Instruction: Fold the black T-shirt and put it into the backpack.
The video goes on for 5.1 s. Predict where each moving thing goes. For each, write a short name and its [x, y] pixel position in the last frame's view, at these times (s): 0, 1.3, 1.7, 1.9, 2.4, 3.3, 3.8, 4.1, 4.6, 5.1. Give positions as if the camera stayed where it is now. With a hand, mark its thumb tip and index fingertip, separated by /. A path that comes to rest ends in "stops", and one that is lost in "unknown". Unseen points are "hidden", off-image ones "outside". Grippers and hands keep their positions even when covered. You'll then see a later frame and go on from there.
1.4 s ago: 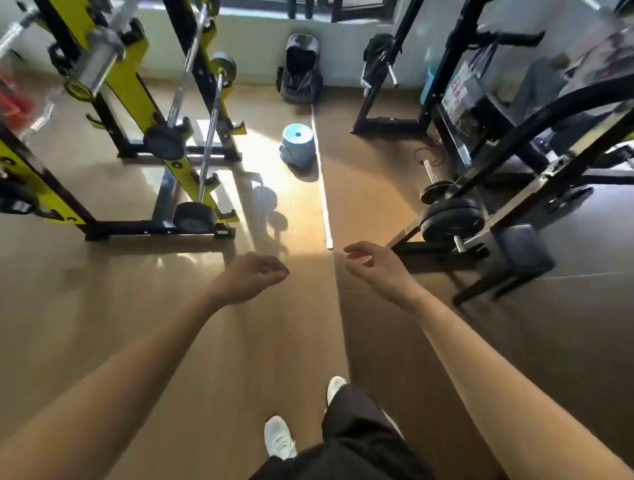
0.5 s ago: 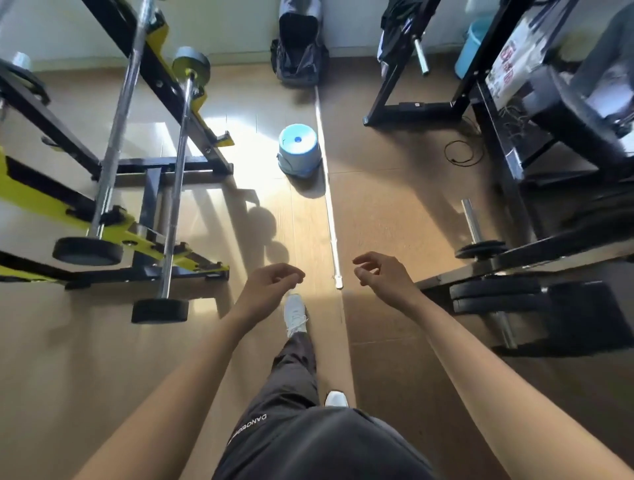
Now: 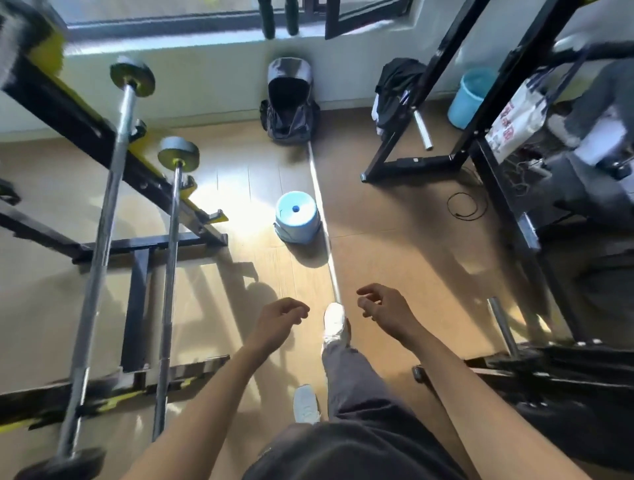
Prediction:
black T-shirt with eagle print: [398, 89] [398, 89] [398, 89] [398, 89] [400, 74] [333, 7] outside outside outside outside
left hand: [303, 311]/[309, 313] [311, 38]/[315, 43] [344, 44]/[349, 45] [350, 52]/[355, 50] [355, 47]/[357, 48] outside outside outside outside outside
right hand: [360, 299]/[358, 294] [343, 70]/[342, 71] [386, 63]/[390, 68] [396, 63]/[406, 63] [404, 44]/[407, 49] outside outside outside outside outside

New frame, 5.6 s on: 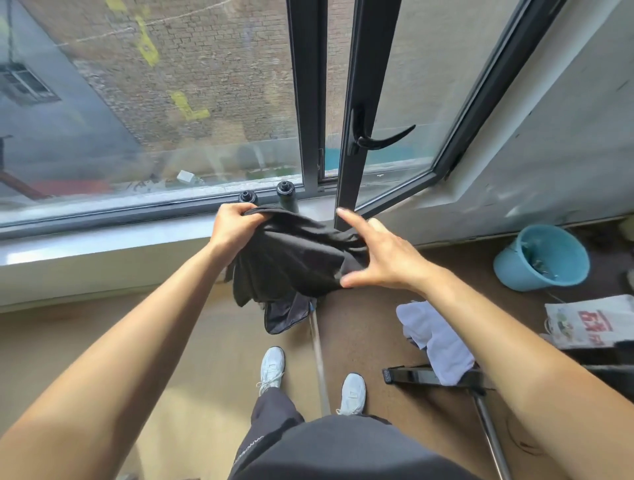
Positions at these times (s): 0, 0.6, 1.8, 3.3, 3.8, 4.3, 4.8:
black T-shirt with eagle print: [292, 255] [313, 255] [295, 237] [247, 305] [275, 288] [288, 287] [290, 291]
left hand: [270, 214]/[269, 217] [277, 240]/[269, 236] [208, 180]/[207, 195] [193, 286]/[182, 289] [239, 258]/[236, 262] [252, 247]/[254, 246] [253, 260]/[254, 259]
right hand: [341, 277]/[341, 211] [309, 202]/[326, 214] [367, 194]/[366, 208] [316, 293]/[322, 291] [321, 252]/[323, 251] [322, 242]/[321, 242] [280, 263]/[276, 261]

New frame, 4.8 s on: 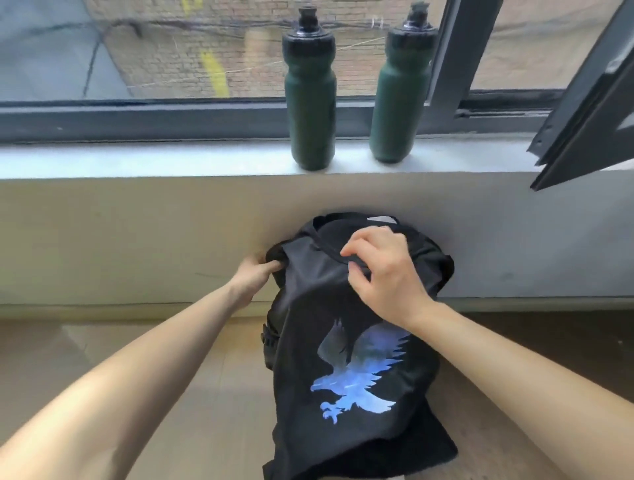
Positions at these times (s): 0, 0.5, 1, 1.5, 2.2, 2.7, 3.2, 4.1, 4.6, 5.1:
black T-shirt with eagle print: [355, 351] [343, 359] [333, 366] [345, 397] [357, 354] [360, 339] [363, 332] [358, 351] [357, 356] [353, 357]
left hand: [281, 264]/[285, 263] [248, 305]/[238, 297] [193, 254]/[194, 255] [283, 287]/[275, 278] [410, 279]/[418, 272] [405, 274]/[402, 270] [391, 278]/[396, 267] [381, 286]/[381, 284] [285, 230]/[308, 229] [280, 268]/[273, 264]
right hand: [357, 261]/[348, 254] [305, 275]/[286, 249] [295, 288]/[279, 252] [337, 335]/[333, 300] [451, 304]/[451, 308] [439, 276]/[433, 263] [464, 272]/[482, 283] [419, 274]/[416, 231] [436, 250]/[435, 233] [418, 256]/[406, 242]

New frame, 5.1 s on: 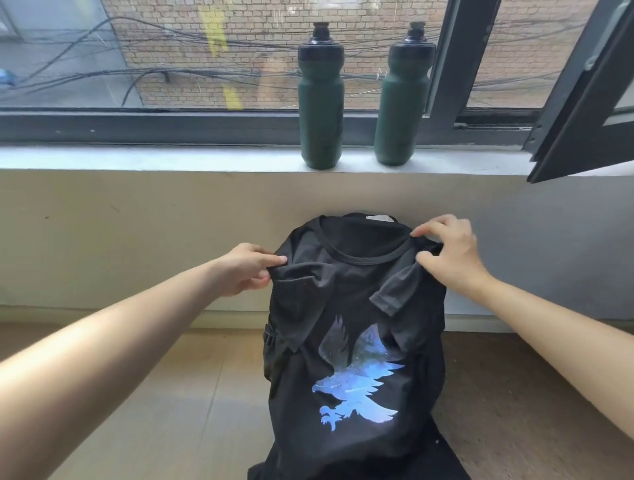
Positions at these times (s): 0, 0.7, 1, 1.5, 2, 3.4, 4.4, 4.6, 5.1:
black T-shirt with eagle print: [357, 356] [354, 362] [359, 360] [359, 364] [362, 363] [364, 354] [366, 352] [379, 375] [431, 429]
left hand: [285, 262]/[278, 261] [287, 218]/[277, 217] [278, 249]/[281, 237] [289, 401]/[284, 397] [316, 335]/[305, 325] [290, 278]/[276, 281] [315, 241]/[312, 234] [318, 231]/[325, 225] [221, 81]/[226, 69]
right hand: [422, 252]/[410, 240] [354, 235]/[357, 236] [355, 242]/[352, 244] [359, 238]/[355, 239] [365, 236]/[360, 239] [368, 256]/[369, 252] [444, 245]/[440, 242] [468, 234]/[478, 241] outside

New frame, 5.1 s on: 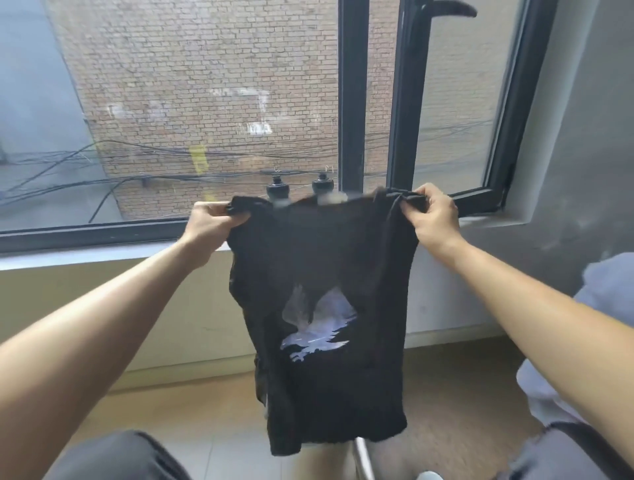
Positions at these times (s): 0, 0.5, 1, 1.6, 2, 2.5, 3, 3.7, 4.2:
black T-shirt with eagle print: [325, 317] [323, 339] [322, 343] [319, 330] [329, 322] [320, 328] [347, 314] [326, 309] [303, 312]
left hand: [251, 219]/[253, 217] [258, 222]/[252, 233] [304, 254]/[300, 259] [290, 249]/[298, 237] [300, 251]/[305, 251] [293, 237]/[284, 240] [361, 315]/[332, 286] [310, 298]/[301, 304] [266, 257]/[271, 248]
right hand: [397, 203]/[407, 208] [384, 217]/[395, 223] [335, 247]/[346, 255] [321, 255]/[326, 250] [326, 242]/[334, 238] [324, 236]/[319, 239] [351, 202]/[353, 203] [421, 233]/[427, 232] [380, 314]/[389, 299]

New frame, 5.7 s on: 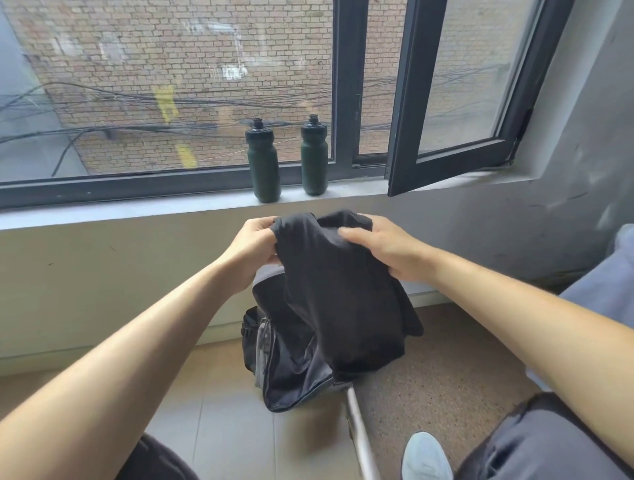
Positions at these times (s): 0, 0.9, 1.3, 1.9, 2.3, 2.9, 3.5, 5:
black T-shirt with eagle print: [347, 292] [367, 268] [316, 285] [314, 287] [326, 282] [351, 286] [327, 255] [333, 304]
left hand: [283, 237]/[300, 237] [354, 282]/[351, 277] [310, 272]/[316, 277] [290, 266]/[307, 261] [313, 252]/[324, 258] [342, 286]/[342, 255] [308, 258]/[315, 236] [324, 340]/[333, 291]
right hand: [340, 236]/[330, 233] [379, 199]/[372, 189] [372, 278]/[358, 271] [343, 274]/[343, 257] [321, 301]/[339, 234] [349, 240]/[353, 234] [349, 264]/[338, 248] [340, 325]/[337, 300]

